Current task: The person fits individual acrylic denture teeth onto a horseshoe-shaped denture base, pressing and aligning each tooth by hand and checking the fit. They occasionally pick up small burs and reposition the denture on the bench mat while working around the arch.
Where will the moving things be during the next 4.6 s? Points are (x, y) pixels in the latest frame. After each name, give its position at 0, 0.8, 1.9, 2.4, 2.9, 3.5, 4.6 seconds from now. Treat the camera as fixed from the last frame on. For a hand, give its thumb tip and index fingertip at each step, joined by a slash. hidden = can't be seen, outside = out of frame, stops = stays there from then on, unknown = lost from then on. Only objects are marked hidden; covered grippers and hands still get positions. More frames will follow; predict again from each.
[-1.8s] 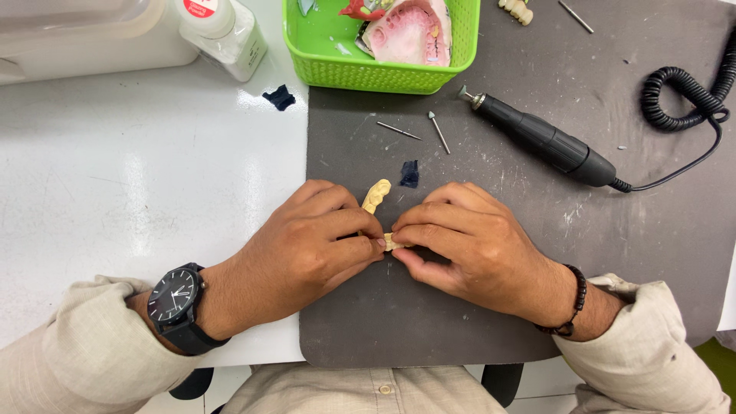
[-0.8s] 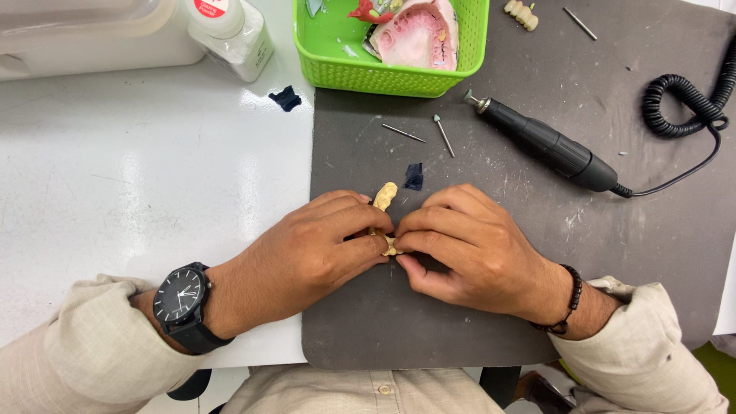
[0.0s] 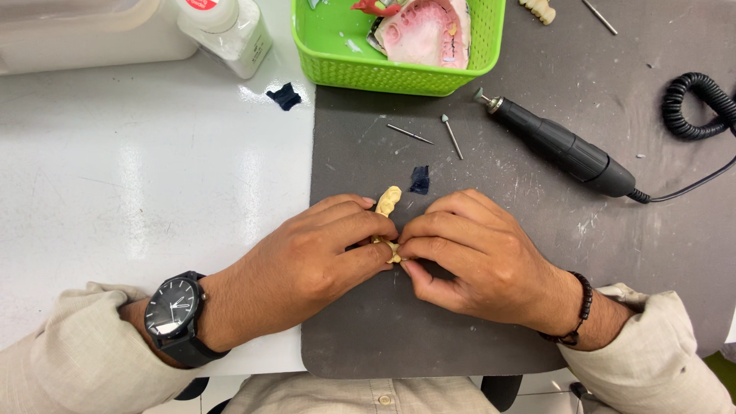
yellow horseshoe-shaped dental arch model: (392, 245) (395, 248) (405, 247) (411, 247) (408, 246) (413, 302) (433, 284)
left hand: (382, 272)/(386, 255) (378, 272)/(390, 257) (393, 274)/(392, 217) (393, 274)/(402, 227) (381, 281)/(400, 260) (392, 293)/(427, 263) (407, 305)/(427, 255)
right hand: (409, 265)/(405, 251) (408, 269)/(409, 253) (419, 273)/(422, 233) (421, 272)/(427, 228) (422, 267)/(431, 226) (417, 277)/(431, 255) (427, 284)/(452, 248)

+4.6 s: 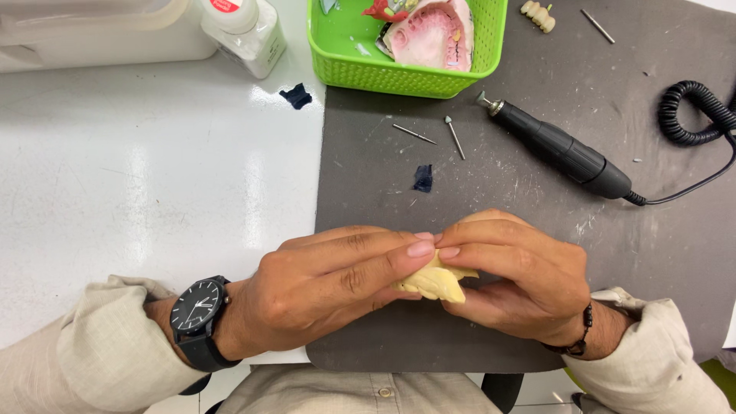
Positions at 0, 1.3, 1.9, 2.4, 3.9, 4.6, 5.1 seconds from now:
yellow horseshoe-shaped dental arch model: (435, 277) (436, 242) (434, 234) (427, 224) (441, 217) (439, 223) (410, 251)
left hand: (410, 296)/(430, 246) (396, 261)/(387, 221) (397, 246)/(407, 206) (402, 248)/(413, 210) (404, 256)/(409, 229) (388, 249)/(399, 222) (385, 259)/(393, 230)
right hand: (429, 280)/(453, 243) (434, 264)/(444, 206) (441, 227)/(453, 210) (429, 231)/(443, 194) (430, 232)/(437, 183) (420, 241)/(439, 197) (405, 257)/(421, 229)

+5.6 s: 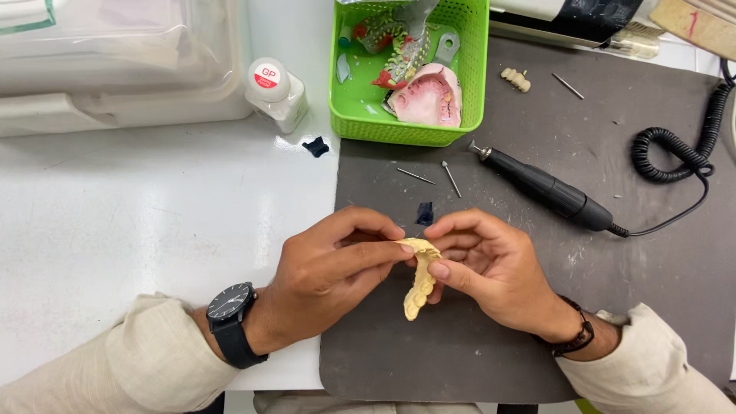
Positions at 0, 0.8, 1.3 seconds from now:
left hand: (395, 260)/(406, 243) (414, 305)/(424, 278) (404, 288)/(415, 228)
right hand: (440, 266)/(430, 235) (425, 286)/(440, 254) (433, 290)/(442, 251)

